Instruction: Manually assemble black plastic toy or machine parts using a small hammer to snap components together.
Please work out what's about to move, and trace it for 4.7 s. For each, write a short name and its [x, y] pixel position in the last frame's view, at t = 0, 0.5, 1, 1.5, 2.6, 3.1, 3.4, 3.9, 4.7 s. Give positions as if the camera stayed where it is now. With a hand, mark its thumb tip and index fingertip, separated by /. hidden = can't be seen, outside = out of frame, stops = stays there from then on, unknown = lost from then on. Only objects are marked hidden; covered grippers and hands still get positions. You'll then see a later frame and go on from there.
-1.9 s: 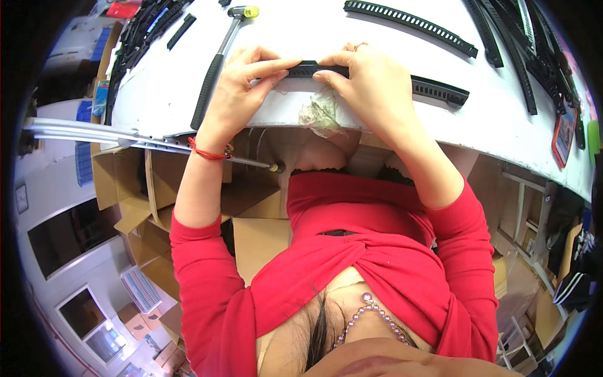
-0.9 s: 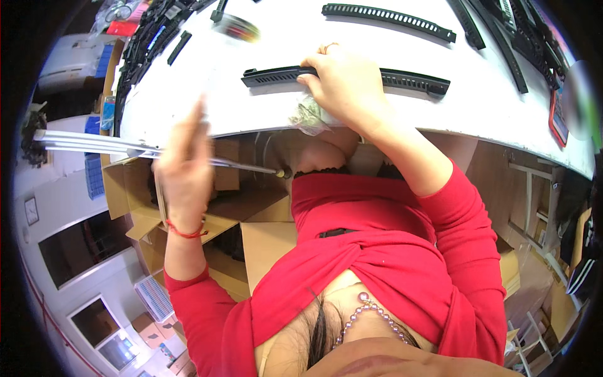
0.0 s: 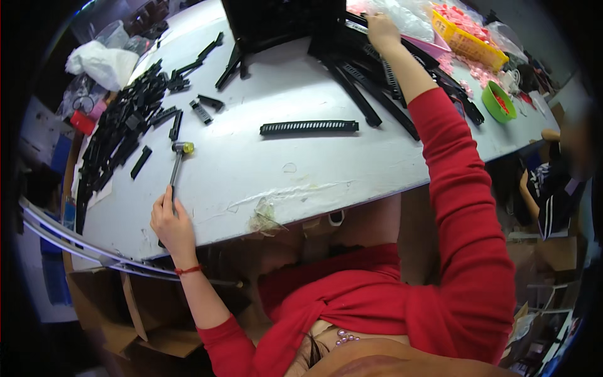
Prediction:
small hammer with yellow tip: [172, 184] [171, 185] [172, 187] [173, 189] [173, 189] [173, 189] [173, 189] [173, 189] [171, 200]
long black slotted rail: [309, 127] [302, 129] [290, 169] [302, 170] [296, 175] stops
short black slotted piece: [176, 124] [176, 124] [178, 127] [172, 121] [227, 199] [231, 210] [233, 216] [228, 197] [231, 191]
left hand: [175, 204]/[167, 189] [174, 204]/[167, 190] [177, 145]/[168, 137] [171, 134]/[164, 134] [221, 212]/[222, 195] [223, 214]/[218, 199] [225, 224]/[225, 214] [225, 204]/[228, 192] [175, 217]/[168, 210]
right hand: [363, 23]/[362, 20] [283, 138]/[287, 126] [274, 187]/[265, 177] [266, 190]/[263, 182] [267, 190]/[266, 179] [267, 189]/[266, 179] [267, 189]/[266, 178] [262, 190]/[261, 179] [247, 192]/[248, 180]

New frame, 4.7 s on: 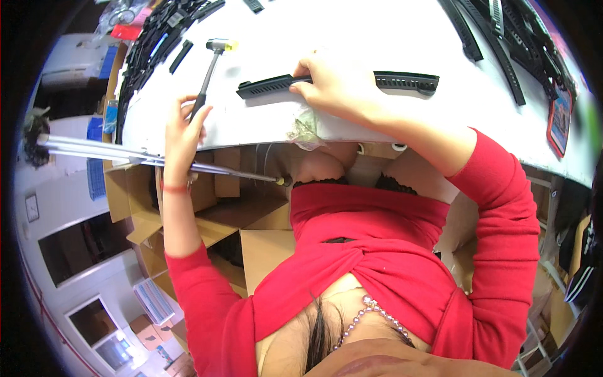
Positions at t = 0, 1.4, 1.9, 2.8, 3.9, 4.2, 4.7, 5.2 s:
small hammer with yellow tip: [204, 91] [212, 74] [213, 70] [209, 72] stops
long black slotted rail: hidden hidden hidden [375, 36] [364, 85] stops
short black slotted piece: [253, 5] [253, 5] [253, 5] [253, 5] [224, 62] [239, 100] [256, 103] [262, 109]
left hand: [206, 109]/[201, 101] [214, 85]/[210, 67] [220, 85]/[213, 67] [217, 83]/[210, 66] [225, 56]/[213, 36] [238, 101]/[228, 86] [253, 108]/[246, 94] [264, 114]/[263, 92]

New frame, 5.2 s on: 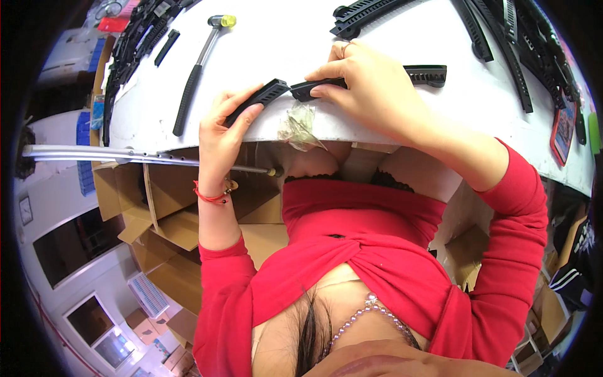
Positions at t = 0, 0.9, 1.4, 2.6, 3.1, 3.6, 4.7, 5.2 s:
small hammer with yellow tip: [198, 65] [198, 65] [195, 69] [187, 73] [191, 67] [189, 66] [184, 67] [184, 67]
long black slotted rail: [369, 80] [362, 79] [354, 76] [404, 25] hidden hidden hidden hidden
short black slotted piece: [256, 102] [256, 95] [251, 96] [265, 9] hidden hidden hidden hidden
long black slotted rail: [367, 4] [367, 4] [367, 4] [367, 4] [367, 4] [388, 11] [378, 82] [387, 98]
short black slotted piece: outside outside outside outside outside outside outside [268, 17]
left hand: [258, 108]/[257, 84] [255, 101]/[265, 79] [195, 81]/[181, 75] [190, 89]/[183, 69] [194, 84]/[186, 64] [196, 81]/[186, 62] outside [258, 23]/[263, 7]
right hand: [320, 90]/[316, 75] [299, 89]/[304, 74] [283, 93]/[287, 77] [327, 6]/outside unknown

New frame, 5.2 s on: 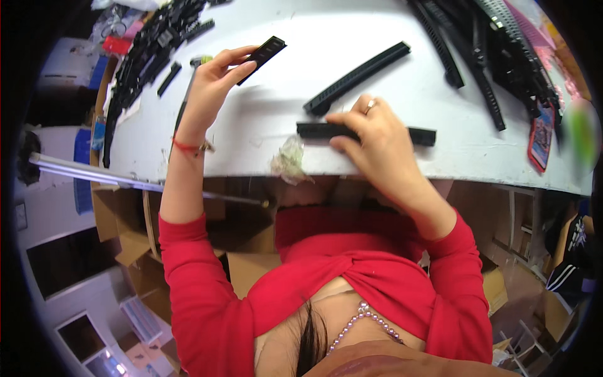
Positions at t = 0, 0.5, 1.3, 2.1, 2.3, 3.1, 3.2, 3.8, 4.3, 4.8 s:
small hammer with yellow tip: [186, 100] [186, 100] [186, 100] [172, 176] [208, 174] [182, 96] [178, 104] [188, 102] stops
long black slotted rail: [366, 133] [350, 135] [344, 132] [347, 135] [344, 130] hidden hidden hidden hidden hidden
short black slotted piece: [261, 58] [250, 135] [249, 139] [255, 138] [252, 137] hidden hidden hidden hidden hidden
long black slotted rail: [357, 76] [357, 76] [357, 76] [357, 76] [357, 76] [357, 76] [357, 76] [355, 87] [360, 77] [368, 92]
short black slotted piece: [200, 30] [200, 30] [200, 30] [200, 30] [200, 30] [200, 30] [200, 30] [200, 30] [200, 30] [223, 34]
left hand: [252, 65]/[257, 48] [245, 140]/[251, 123] [233, 132]/[228, 105] [186, 219]/[167, 192] [199, 211]/[188, 181] [191, 126]/[178, 113] [188, 129]/[175, 118] [193, 128]/[182, 118] [274, 9]/outside [228, 10]/[213, 7]
right hand: [338, 143]/[334, 122] [320, 136]/[321, 124] [284, 137]/[289, 124] [279, 137]/[285, 123] [279, 134]/[286, 121] outside outside [338, 111]/[320, 96] [415, 105]/[412, 95] [362, 107]/[360, 83]

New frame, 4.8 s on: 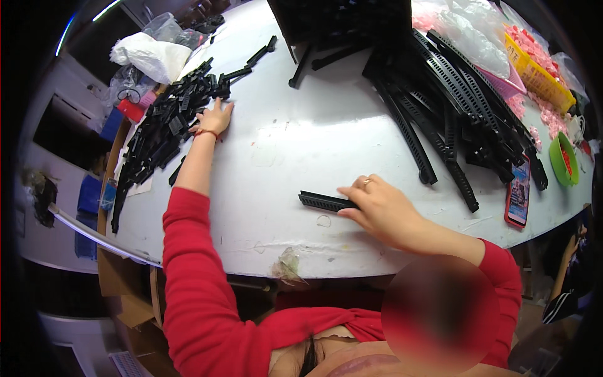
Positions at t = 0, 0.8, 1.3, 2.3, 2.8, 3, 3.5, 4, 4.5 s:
small hammer with yellow tip: [200, 199] [200, 199] [200, 199] [200, 199] [200, 199] [200, 199] [200, 199] [193, 201] [238, 255]
long black slotted rail: [351, 205] [357, 207] [353, 214] [352, 215] [351, 214] [347, 215] stops
short black slotted piece: [226, 136] [269, 155] [224, 205] [260, 225] [271, 222] [269, 220] [274, 224] [263, 222] [265, 221]
left hand: [232, 105]/[219, 99] [275, 158]/[269, 151] [222, 212]/[213, 197] [265, 228]/[259, 218] [275, 224]/[281, 209] [274, 222]/[280, 207] [282, 225]/[289, 212] [199, 216]/[185, 208] [225, 278]/[221, 251]
right hand: [347, 216]/[345, 194] [334, 214]/[331, 207] [327, 221]/[326, 210] [326, 221]/[324, 209] [322, 218]/[322, 208] [320, 219]/[320, 208] [311, 219]/[313, 208] [288, 222]/[290, 208] [292, 220]/[294, 206]

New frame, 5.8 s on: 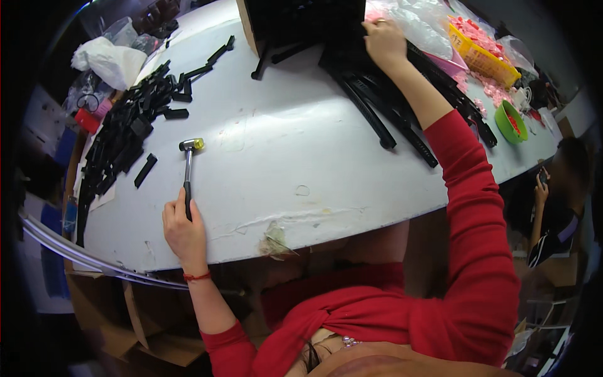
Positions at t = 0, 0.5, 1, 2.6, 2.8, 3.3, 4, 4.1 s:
long black slotted rail: [297, 50] [299, 53] [271, 125] [325, 201] [323, 203] [321, 208] stops
short black slotted piece: [145, 171] [145, 171] [145, 171] [239, 214] [240, 216] [239, 220] stops
left hand: [190, 205]/[182, 190] [194, 208]/[186, 193] [191, 207]/[184, 193] [235, 222]/[236, 207] [233, 222]/[236, 207] [234, 225]/[236, 211] [238, 228]/[240, 213] [238, 228]/[241, 214]
right hand: [364, 37]/[363, 27] [292, 59]/[287, 54] [287, 123]/[288, 101] [299, 211]/[288, 201] [298, 212]/[290, 203] [297, 224]/[287, 211] [289, 220]/[285, 209] [287, 220]/[285, 210]

